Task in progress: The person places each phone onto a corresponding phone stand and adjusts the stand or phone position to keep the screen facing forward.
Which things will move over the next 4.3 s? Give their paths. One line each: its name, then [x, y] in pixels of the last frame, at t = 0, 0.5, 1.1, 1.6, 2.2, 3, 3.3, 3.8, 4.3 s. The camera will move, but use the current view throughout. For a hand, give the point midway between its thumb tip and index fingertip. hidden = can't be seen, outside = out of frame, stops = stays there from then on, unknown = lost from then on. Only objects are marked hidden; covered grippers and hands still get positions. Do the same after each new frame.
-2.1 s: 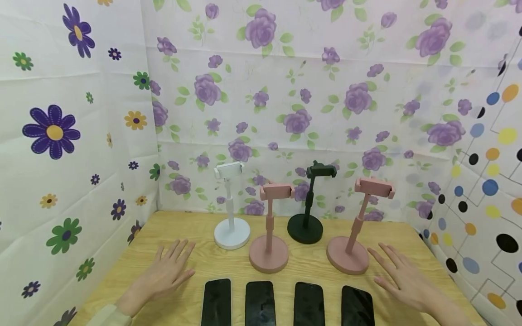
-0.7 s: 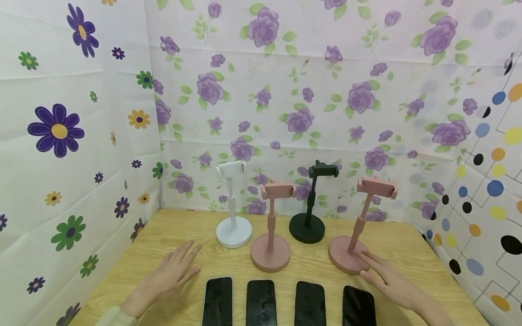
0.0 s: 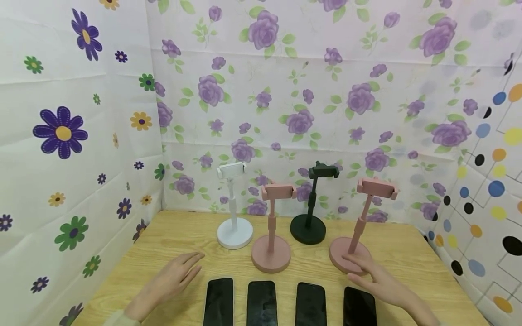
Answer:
left hand: [202, 258] [203, 258] [202, 257] [202, 254] [204, 254] [209, 253] [211, 251] [212, 246] [209, 241]
right hand: [340, 260] [334, 258] [326, 255] [315, 249] [303, 248] [281, 256] [271, 259] [261, 260] [250, 263]

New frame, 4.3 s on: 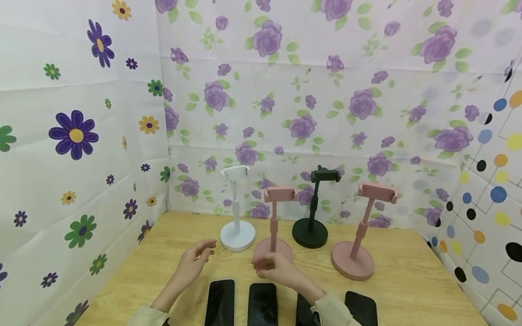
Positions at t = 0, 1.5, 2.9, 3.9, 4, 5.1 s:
left hand: [212, 242] [218, 210] [217, 187] [221, 173] stops
right hand: [252, 264] [234, 283] [224, 286] [224, 287] [224, 288] [220, 287]

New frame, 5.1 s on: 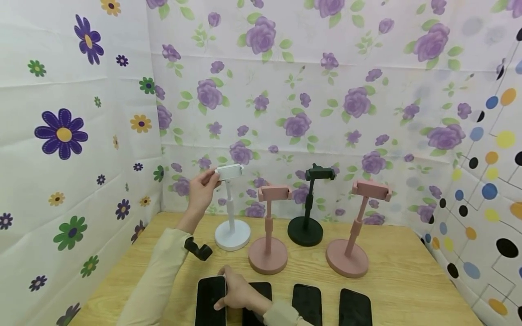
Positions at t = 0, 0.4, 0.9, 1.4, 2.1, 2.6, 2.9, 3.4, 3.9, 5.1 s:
black smartphone with white edge: [210, 303] [207, 302] [209, 302] [214, 292] [217, 283] [219, 276] [219, 273] [219, 271] [219, 269] [221, 256]
left hand: [217, 171] [217, 171] [216, 171] [216, 171] [216, 172] [216, 173] [214, 174] [211, 176] [209, 178] [206, 180]
right hand: [214, 287] [214, 287] [215, 283] [220, 267] [226, 257] [227, 251] [229, 247] [229, 245] [229, 241] [232, 230]

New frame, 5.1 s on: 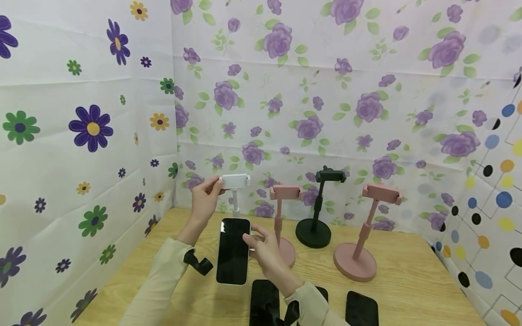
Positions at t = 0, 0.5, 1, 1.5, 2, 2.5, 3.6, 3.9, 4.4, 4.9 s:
black smartphone with white edge: [233, 251] [232, 240] [231, 228] [227, 218] [223, 207] [221, 197] [223, 185] stops
white phone stand: [237, 208] [235, 201] [233, 193] [236, 253] [236, 242] [237, 234] [236, 228] stops
left hand: [220, 178] [220, 178] [218, 178] [215, 178] [218, 185] [216, 188] [217, 182] stops
right hand: [243, 227] [242, 218] [241, 205] [235, 198] [231, 187] [227, 179] [229, 169] [230, 169] [231, 169] [232, 163]

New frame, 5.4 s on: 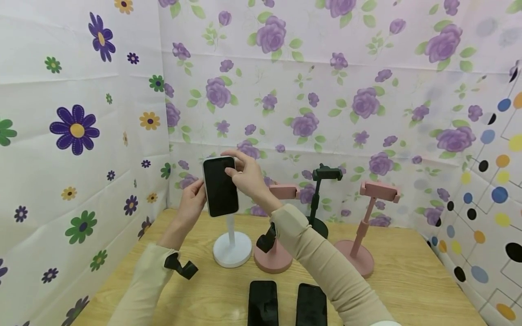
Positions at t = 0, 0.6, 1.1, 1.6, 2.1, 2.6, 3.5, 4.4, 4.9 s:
right hand: [222, 162] [221, 160] [220, 160] [222, 160] [222, 160] [226, 160] [224, 161] [240, 177] [242, 180]

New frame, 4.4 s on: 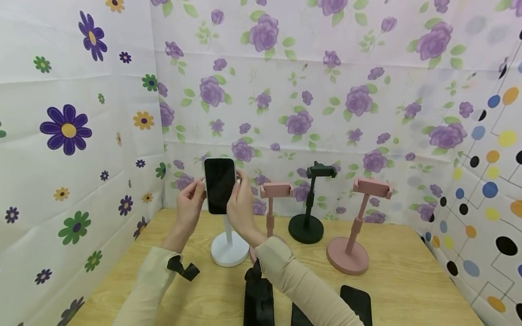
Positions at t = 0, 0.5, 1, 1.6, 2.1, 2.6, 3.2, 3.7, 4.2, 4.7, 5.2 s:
black smartphone with white edge: [219, 186] [220, 186] [220, 186] [220, 185] [218, 185] [215, 187] [210, 187] [207, 189] [203, 189] [199, 191] [195, 191]
white phone stand: [228, 228] [229, 228] [229, 229] [229, 228] [228, 228] [225, 230] [222, 231] [219, 232] [218, 233] [215, 234] [213, 235]
left hand: [204, 179] [202, 183] [204, 182] [205, 180] [201, 182] [197, 183] [194, 182] [191, 183] [187, 184] [183, 185] [180, 185]
right hand: [234, 175] [236, 179] [236, 179] [235, 179] [233, 180] [230, 181] [225, 182] [221, 184] [217, 185] [213, 186] [209, 187]

